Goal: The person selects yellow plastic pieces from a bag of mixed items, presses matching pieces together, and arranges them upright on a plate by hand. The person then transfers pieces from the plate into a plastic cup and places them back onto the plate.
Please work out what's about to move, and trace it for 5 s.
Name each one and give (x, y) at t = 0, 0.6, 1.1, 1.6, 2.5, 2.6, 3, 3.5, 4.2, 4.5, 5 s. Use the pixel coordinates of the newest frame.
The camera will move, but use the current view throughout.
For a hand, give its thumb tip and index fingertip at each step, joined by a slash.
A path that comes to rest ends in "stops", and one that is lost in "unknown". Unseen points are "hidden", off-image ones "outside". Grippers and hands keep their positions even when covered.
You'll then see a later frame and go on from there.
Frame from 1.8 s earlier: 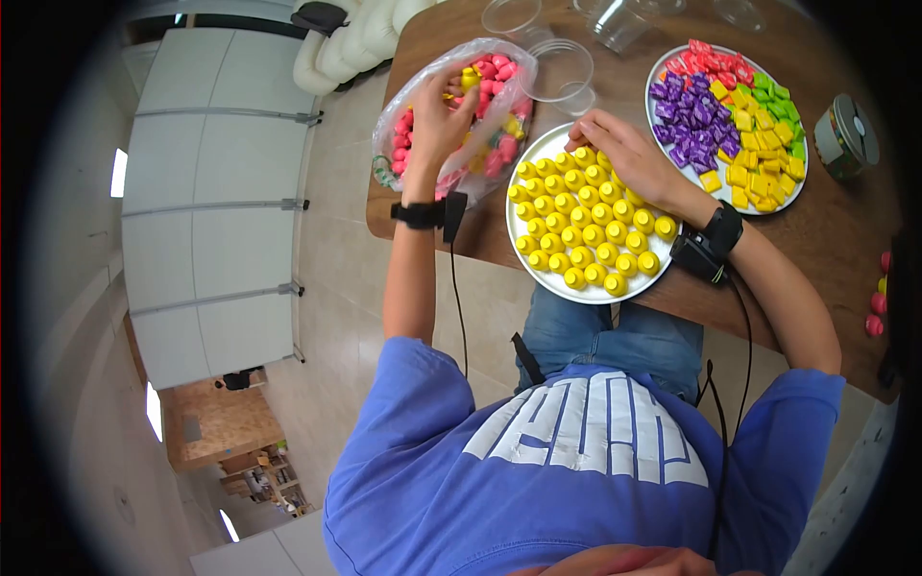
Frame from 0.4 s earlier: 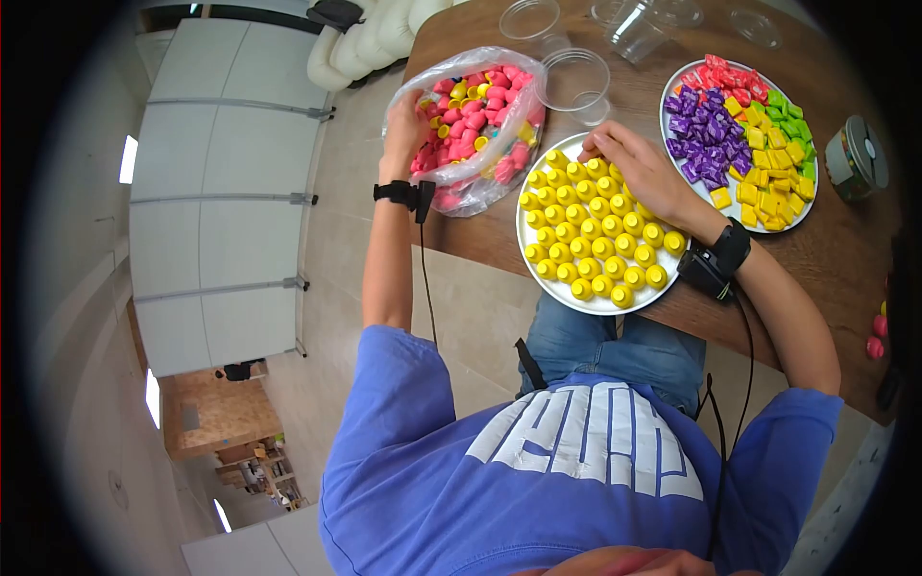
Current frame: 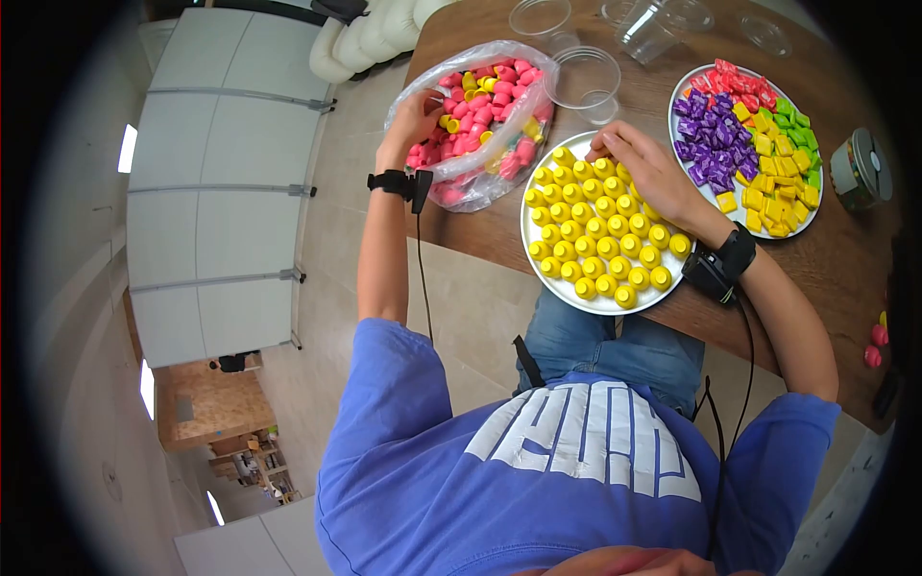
yellow plastic bottle base half: hidden hidden hidden (440, 121) (516, 230) (517, 237) (530, 242) (563, 226) (569, 250) stops
yellow plastic bottle top half: hidden hidden hidden hidden hidden hidden hidden (529, 237) (536, 263) stops
left hand: (440, 107)/(440, 95) (448, 96)/(452, 81) (430, 114)/(423, 103) (444, 127)/(446, 109) (522, 250)/(508, 211) (521, 261)/(511, 219) (536, 277)/(545, 231) (538, 270)/(544, 221) (543, 290)/(531, 239) (554, 294)/(538, 251) (553, 290)/(538, 243)
right hand: (608, 138)/(599, 151) (606, 138)/(598, 151) (607, 137)/(598, 152) (607, 137)/(597, 152) (611, 116)/(593, 114) (608, 129)/(591, 115) (562, 269)/(511, 255) (567, 250)/(544, 199) (582, 267)/(545, 234) (585, 266)/(544, 228) (585, 271)/(550, 227)

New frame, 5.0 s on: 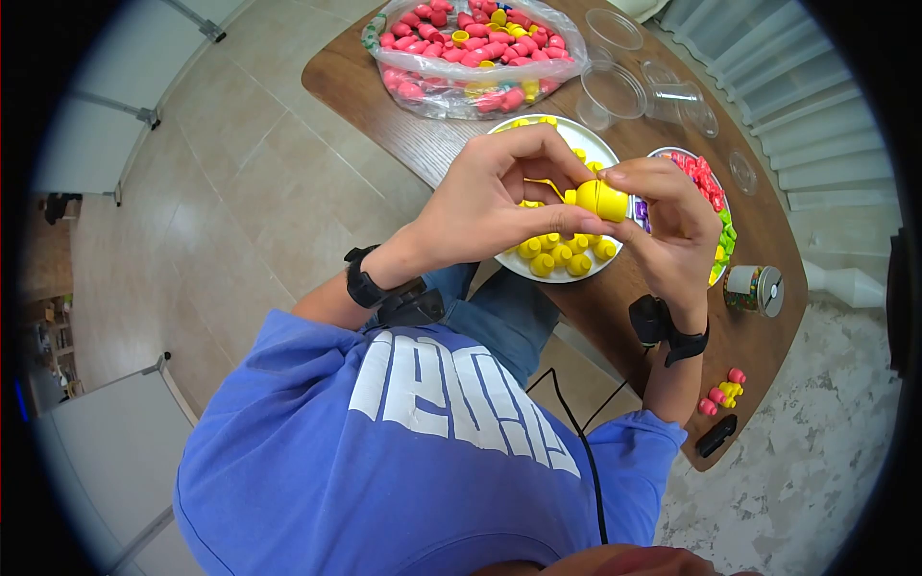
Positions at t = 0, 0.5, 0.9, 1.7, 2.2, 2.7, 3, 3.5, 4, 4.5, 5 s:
yellow plastic bottle base half: (612, 202) (595, 205) (633, 181) (618, 191) (666, 183) (674, 182) (672, 181) (676, 180) (671, 182) stops
small yellow plastic bottle: hidden hidden hidden (523, 78) (577, 93) (583, 133) stops
yellow bottle base half with white label: hidden hidden hidden hidden hidden hidden hidden hidden (527, 36) (522, 31) (503, 18)
left hand: (585, 226)/(589, 182) (574, 221)/(585, 188) (527, 62)/(525, 61) (518, 85)/(528, 76) (574, 99)/(570, 87) (577, 142)/(585, 135) (584, 142)/(588, 137) (515, 25)/(506, 17) (526, 44)/(522, 29) (525, 38)/(532, 26) (511, 22)/(493, 21)
right hand: (599, 226)/(612, 178) (588, 224)/(596, 183) (620, 199)/(640, 168) (616, 213)/(635, 180) (660, 202)/(681, 175) (666, 197)/(690, 174) (665, 194)/(687, 172) (670, 195)/(691, 174) (669, 197)/(687, 173) (665, 204)/(682, 176) (667, 204)/(683, 178)

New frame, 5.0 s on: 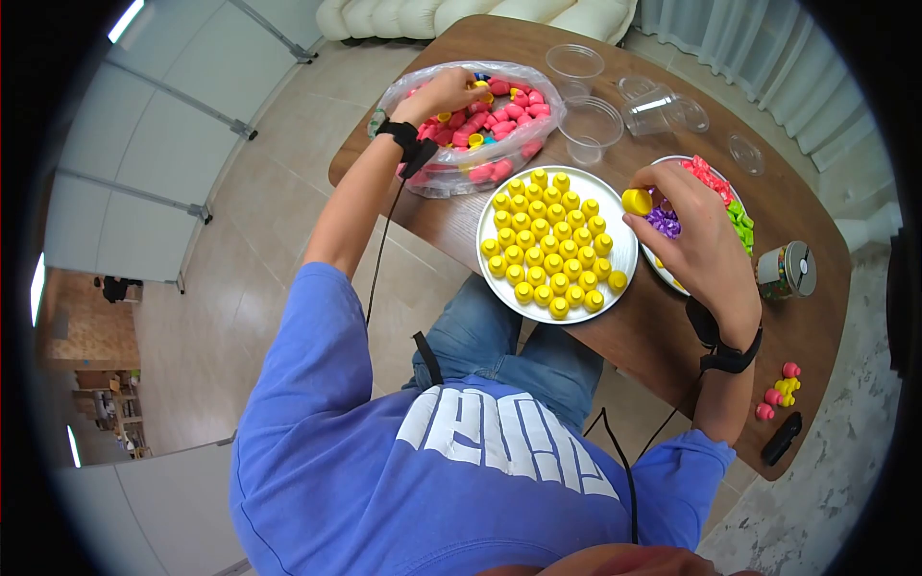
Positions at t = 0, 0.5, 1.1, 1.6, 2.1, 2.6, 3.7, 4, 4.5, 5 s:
yellow plastic bottle base half: (637, 202) (634, 206) (609, 198) (606, 208) (578, 216) (603, 201) (604, 215) (642, 176) (621, 214) (613, 223)
yellow plastic bottle top half: hidden hidden (529, 190) (525, 209) (561, 202) (579, 196) (583, 209) (621, 169) (617, 210) (613, 216)
yellow bottle base half with white label: (480, 86) (489, 95) (581, 192) (576, 206) (569, 165) (556, 174) (571, 182) (525, 156) (472, 166) (441, 161)
left hand: (487, 88)/(474, 91) (492, 107)/(480, 98) (581, 219)/(591, 185) (580, 232)/(586, 204) (546, 154)/(580, 164) (555, 173)/(583, 166) (585, 205)/(579, 157) (540, 174)/(537, 140) (480, 172)/(484, 156) (452, 165)/(448, 151)
right hand: (636, 218)/(644, 187) (636, 222)/(644, 192) (614, 214)/(614, 177) (603, 226)/(599, 188) (580, 233)/(580, 199) (596, 221)/(598, 186) (591, 229)/(596, 188) (627, 192)/(630, 157) (623, 216)/(624, 195) (621, 227)/(616, 196)

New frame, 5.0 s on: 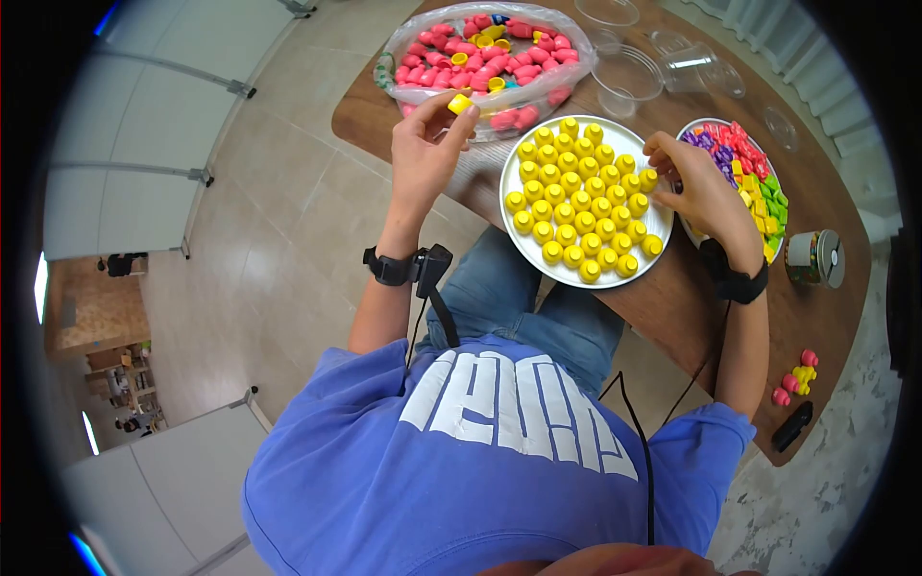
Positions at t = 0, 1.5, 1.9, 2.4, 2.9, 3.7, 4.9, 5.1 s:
yellow bottle base half with white label: (460, 105) hidden (500, 17) (618, 100) (660, 129) (664, 137) (402, 111) (436, 94)
small yellow plastic bottle: hidden hidden (513, 19) (632, 114) (669, 150) (686, 174) (654, 172) (654, 172)

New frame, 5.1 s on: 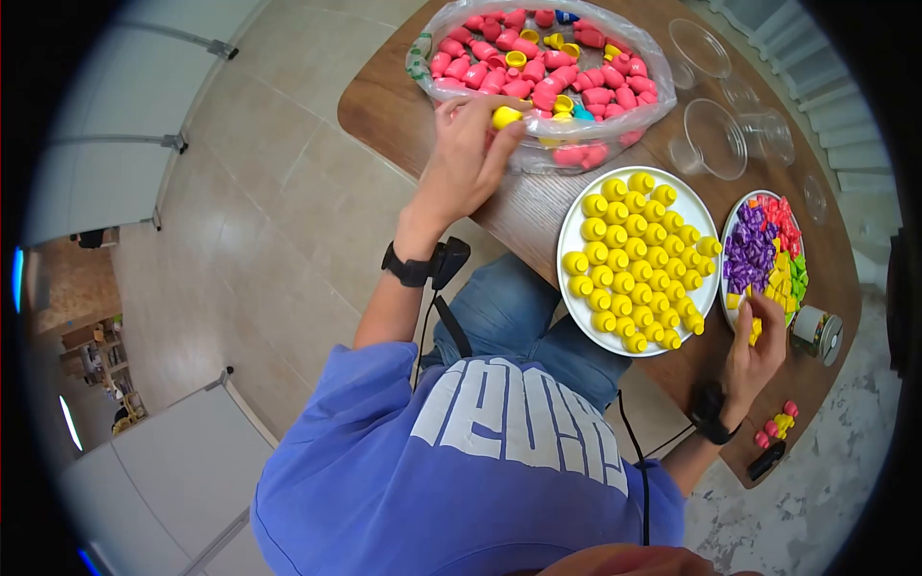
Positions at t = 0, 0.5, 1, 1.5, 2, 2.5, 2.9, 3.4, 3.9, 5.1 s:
yellow bottle base half with white label: (507, 118) (472, 87) (526, 100) (610, 219) (640, 317) (644, 340) (652, 330) (711, 303) (700, 290) (694, 293)
yellow plastic bottle top half: hidden (502, 105) (573, 171) (640, 253) (666, 347) (664, 367) (671, 350) (720, 317) (706, 291) (699, 292)
yellow plastic bottle half: hidden hidden hidden hidden hidden hidden hidden hidden (559, 130) (544, 104)
left hand: (513, 126)/(512, 107) (491, 97)/(484, 75) (532, 117)/(541, 97) (636, 260)/(647, 226) (662, 367)/(675, 330) (658, 409)/(682, 350) (658, 368)/(694, 337) (595, 271)/(610, 230) (500, 198)/(500, 172) (540, 114)/(536, 100)
right hand: (748, 306)/(755, 297) (734, 376)/(740, 374) (740, 377)/(745, 372) (716, 366)/(733, 361) (669, 368)/(692, 366) (661, 388)/(689, 378) (674, 371)/(697, 356) (716, 322)/(728, 316) (702, 302)/(717, 290) (728, 350)/(734, 342)

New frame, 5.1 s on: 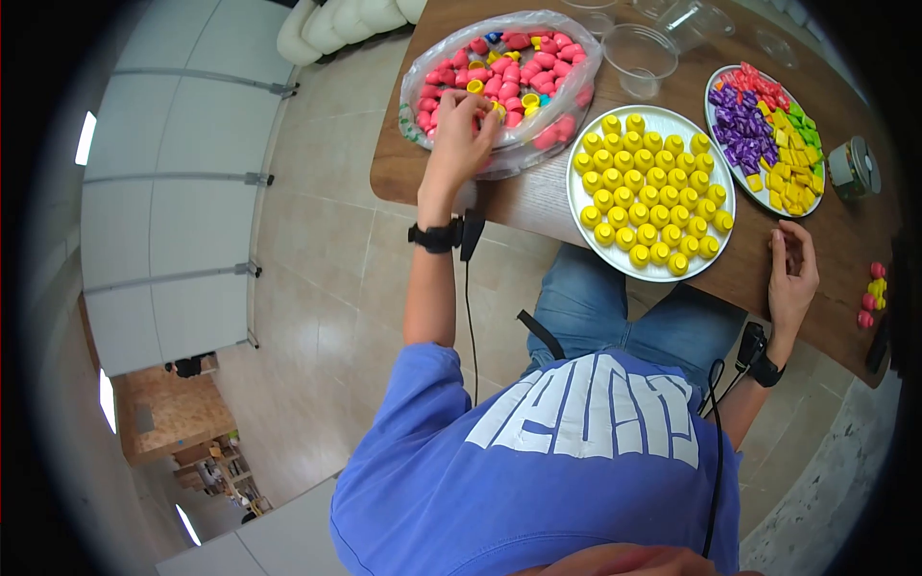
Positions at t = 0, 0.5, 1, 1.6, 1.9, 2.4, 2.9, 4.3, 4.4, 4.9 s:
yellow plastic bottle half: (497, 109) (497, 125) (492, 133) (511, 127) (508, 120) (513, 119) (489, 114) (569, 128) (603, 157) (657, 226)
small yellow plastic bottle: hidden hidden (528, 129) (528, 129) (528, 129) (523, 125) hidden (614, 125) (660, 168) (705, 257)
left hand: (501, 119)/(494, 110) (509, 131)/(497, 130) (514, 143)/(492, 133) (532, 141)/(506, 120) (529, 132)/(502, 118) (532, 133)/(509, 115) (481, 100)/(484, 97) (599, 137)/(594, 124) (640, 185)/(628, 152) (685, 270)/(684, 231)
right hand: (778, 233)/(780, 223) (778, 236)/(779, 227) (774, 234)/(776, 229) (773, 236)/(775, 230) (772, 236)/(774, 231) (773, 236)/(774, 232) (772, 234)/(775, 231) (776, 235)/(779, 228) (773, 235)/(776, 226) (701, 261)/(708, 240)

